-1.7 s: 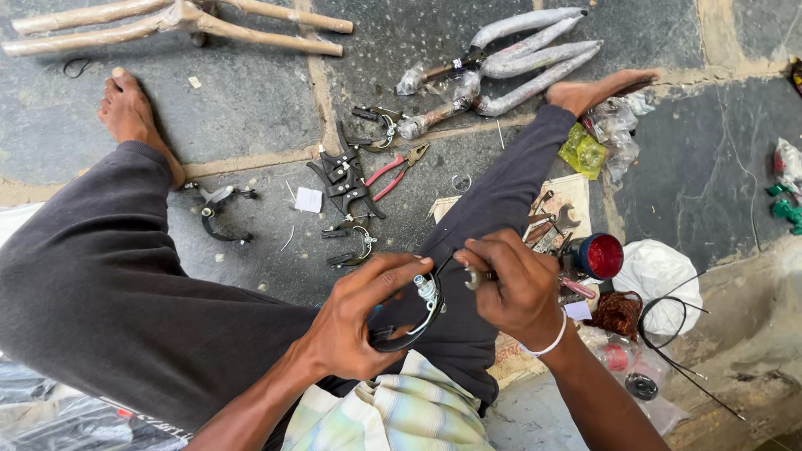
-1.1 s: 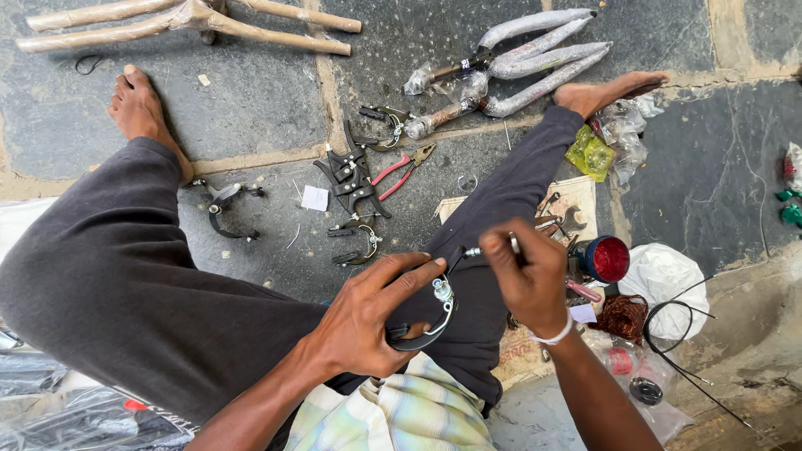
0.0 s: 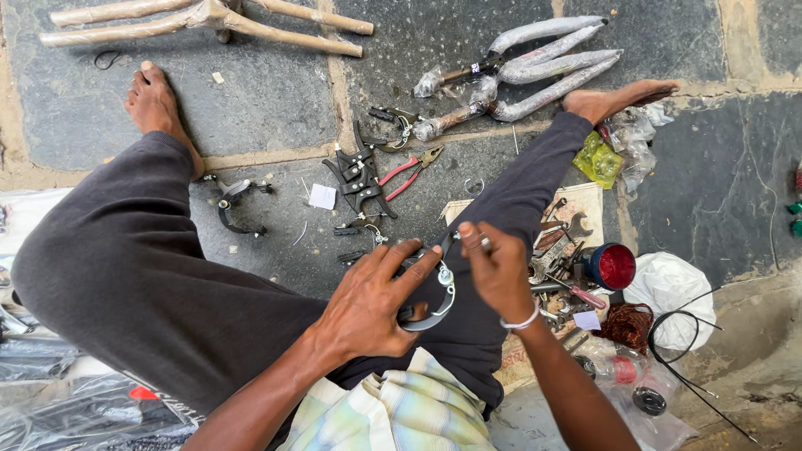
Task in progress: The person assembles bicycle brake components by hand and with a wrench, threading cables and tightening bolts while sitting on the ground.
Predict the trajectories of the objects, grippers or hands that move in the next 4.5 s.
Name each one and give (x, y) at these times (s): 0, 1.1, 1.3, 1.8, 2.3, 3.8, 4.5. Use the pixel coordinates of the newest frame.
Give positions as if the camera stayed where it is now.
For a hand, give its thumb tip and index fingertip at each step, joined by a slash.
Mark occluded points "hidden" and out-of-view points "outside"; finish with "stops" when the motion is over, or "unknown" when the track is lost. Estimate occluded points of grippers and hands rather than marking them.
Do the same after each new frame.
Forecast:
black bicycle brake caliper: (439, 291) (448, 303) (448, 304) (435, 264) (428, 256) (430, 265) (430, 264)
small silver open-ended wrench: (485, 243) (496, 253) (509, 246) (507, 222) hidden (476, 236) (455, 286)
left hand: (419, 314)/(437, 251) (415, 327)/(450, 267) (417, 327)/(451, 268) (436, 314)/(448, 249) (429, 288)/(432, 251) (428, 297)/(433, 258) (429, 303)/(430, 249)
right hand: (464, 227)/(467, 247) (476, 253)/(477, 261) (479, 250)/(481, 235) (499, 231)/(511, 233) (474, 249)/(458, 232) (477, 257)/(457, 245) (443, 274)/(457, 258)

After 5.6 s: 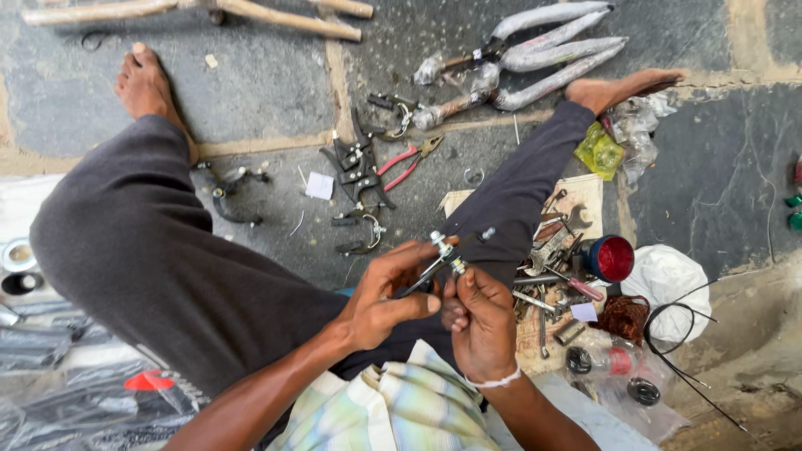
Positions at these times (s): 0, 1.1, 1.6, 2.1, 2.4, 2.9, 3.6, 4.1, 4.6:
black bicycle brake caliper: (439, 262) (392, 262) (398, 264) (379, 289) (377, 282) (394, 306) (375, 325) (370, 334) (369, 337)
small silver open-ended wrench: (459, 288) (491, 211) (416, 262) (447, 298) (409, 281) (418, 275) (401, 306) (405, 302) (397, 294)
left hand: (427, 307)/(450, 242) (390, 228)/(416, 242) (395, 243)/(402, 224) (425, 324)/(417, 286) (373, 260)/(390, 245) (406, 334)/(402, 286) (385, 341)/(382, 296) (351, 292)/(372, 292) (348, 286)/(381, 308)
right hand: (471, 274)/(453, 292) (483, 210)/(471, 195) (417, 271)/(413, 267) (459, 300)/(450, 290) (422, 291)/(410, 294) (439, 290)/(431, 273) (393, 315)/(389, 299) (392, 311)/(393, 296) (415, 297)/(402, 282)

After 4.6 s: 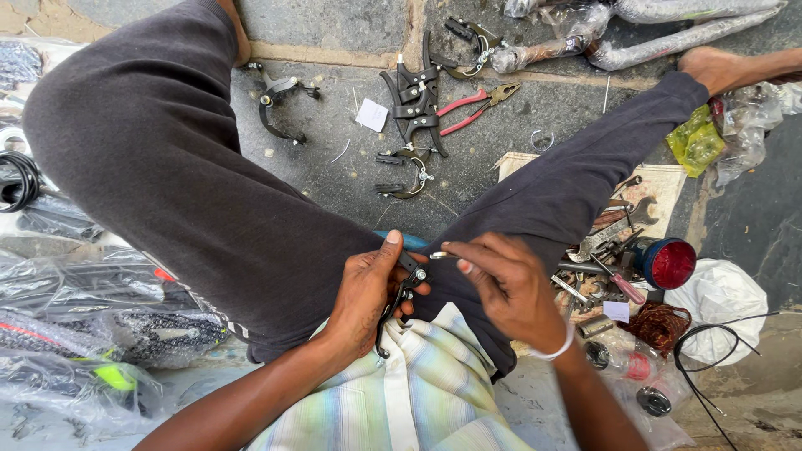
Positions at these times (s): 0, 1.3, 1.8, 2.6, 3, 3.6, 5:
black bicycle brake caliper: (403, 291) (411, 295) (405, 294) (420, 298) (421, 287) (369, 288) (416, 300)
small silver open-ended wrench: (445, 256) (447, 275) (438, 278) (442, 280) (461, 273) (456, 252) (436, 294)
left hand: (394, 233)/(423, 264) (408, 243)/(434, 275) (401, 243)/(427, 271) (424, 250)/(440, 287) (421, 245)/(438, 273) (356, 218)/(395, 251) (417, 248)/(433, 287)
right hand: (463, 265)/(453, 244) (463, 280)/(460, 269) (435, 277)/(456, 275) (452, 287)/(459, 266) (445, 282)/(467, 279) (469, 268)/(461, 256) (444, 306)/(444, 311)

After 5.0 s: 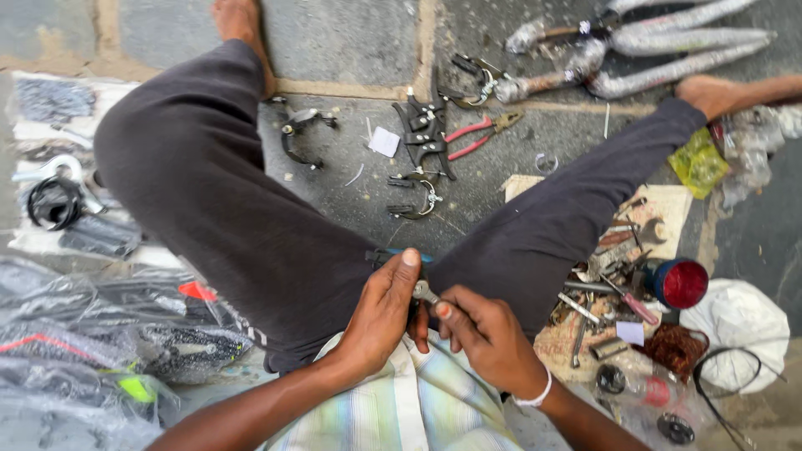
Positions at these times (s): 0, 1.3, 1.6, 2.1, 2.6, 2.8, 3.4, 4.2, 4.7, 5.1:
black bicycle brake caliper: (412, 301) (407, 300) (407, 294) (412, 296) (417, 296) (421, 292) (421, 303) (428, 301) stops
small silver open-ended wrench: (432, 298) (418, 272) (434, 274) (442, 278) (443, 285) (452, 261) (439, 284) (450, 288) (451, 288) (449, 301)
left hand: (411, 251)/(428, 289) (396, 237)/(416, 258) (409, 275)/(428, 261) (403, 264)/(429, 276) (413, 249)/(442, 275) (414, 249)/(440, 279) (419, 254)/(438, 288) (423, 258)/(444, 290) (426, 260)/(446, 291) (428, 266)/(447, 296)
right hand: (440, 308)/(441, 315) (421, 276)/(425, 264) (424, 273)/(425, 258) (423, 281)/(426, 270) (429, 290)/(434, 277) (451, 269)/(452, 273) (474, 280)/(454, 269) (477, 290)/(462, 281) (482, 293)/(472, 279) (451, 297)/(469, 299)

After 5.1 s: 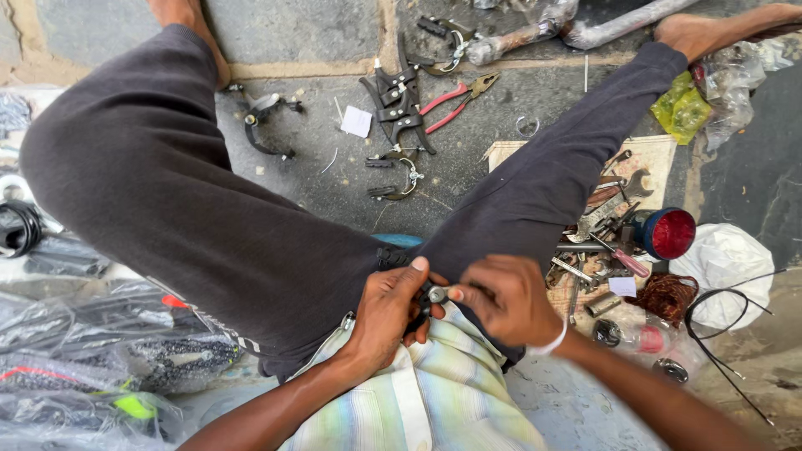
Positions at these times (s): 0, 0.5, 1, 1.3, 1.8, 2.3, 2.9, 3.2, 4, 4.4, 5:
black bicycle brake caliper: (422, 307) (401, 175) (254, 119) stops
black bicycle brake caliper with long bolt: (396, 175) (396, 175) (396, 175) (416, 183) (442, 162) (436, 173) (461, 188) (444, 174) (442, 182) (435, 173) (443, 175)
small silver open-ended wrench: (446, 294) (563, 101) (486, 158) (486, 161) (493, 189) (505, 199) (506, 211) (507, 197) (493, 198) (506, 196) (534, 177)
left hand: (422, 260)/(444, 288) (412, 166)/(414, 173) (365, 158)/(357, 137) (412, 210)/(421, 160) (436, 199)/(468, 148) (426, 203)/(479, 168) (451, 196)/(476, 193) (428, 177)/(467, 171) (441, 180)/(466, 182) (424, 163)/(451, 174) (434, 174)/(460, 170)
right hand: (447, 290)/(466, 290) (555, 128)/(549, 122) (490, 150)/(482, 150) (488, 152)/(480, 150) (519, 196)/(503, 197) (516, 213)/(501, 215) (546, 239)/(543, 221) (499, 197)/(514, 189) (484, 197)/(492, 197) (479, 199)/(492, 180) (491, 181)/(510, 154)

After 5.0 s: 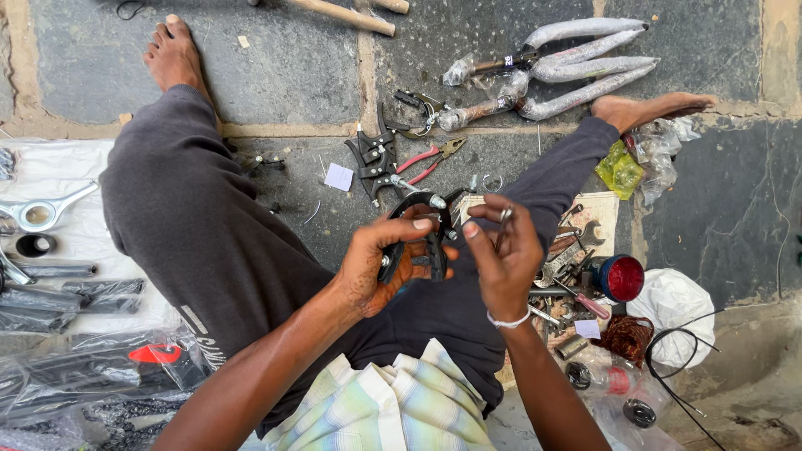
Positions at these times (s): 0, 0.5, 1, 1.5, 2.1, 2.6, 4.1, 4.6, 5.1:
black bicycle brake caliper with long bolt: (424, 219) (426, 228) (437, 238) (426, 257) (433, 309) (426, 294) (451, 285) (454, 285) (460, 289)
small silver open-ended wrench: (504, 222) (492, 205) (526, 188) (454, 254) hidden hidden (517, 251) (503, 250) (508, 268)
left hand: (419, 219)/(440, 215) (431, 242)/(440, 220) (443, 273)/(443, 226) (432, 298)/(441, 226) (434, 349)/(448, 264) (427, 337)/(438, 251) (443, 323)/(455, 248) stops
right hand: (466, 225)/(481, 201) (463, 215)/(478, 187) (533, 173)/(526, 178) (458, 255)/(454, 230) (454, 282)/(460, 264) (454, 271)/(460, 271) (496, 230)/(493, 255) (489, 222)/(492, 250) (486, 241)/(493, 241)

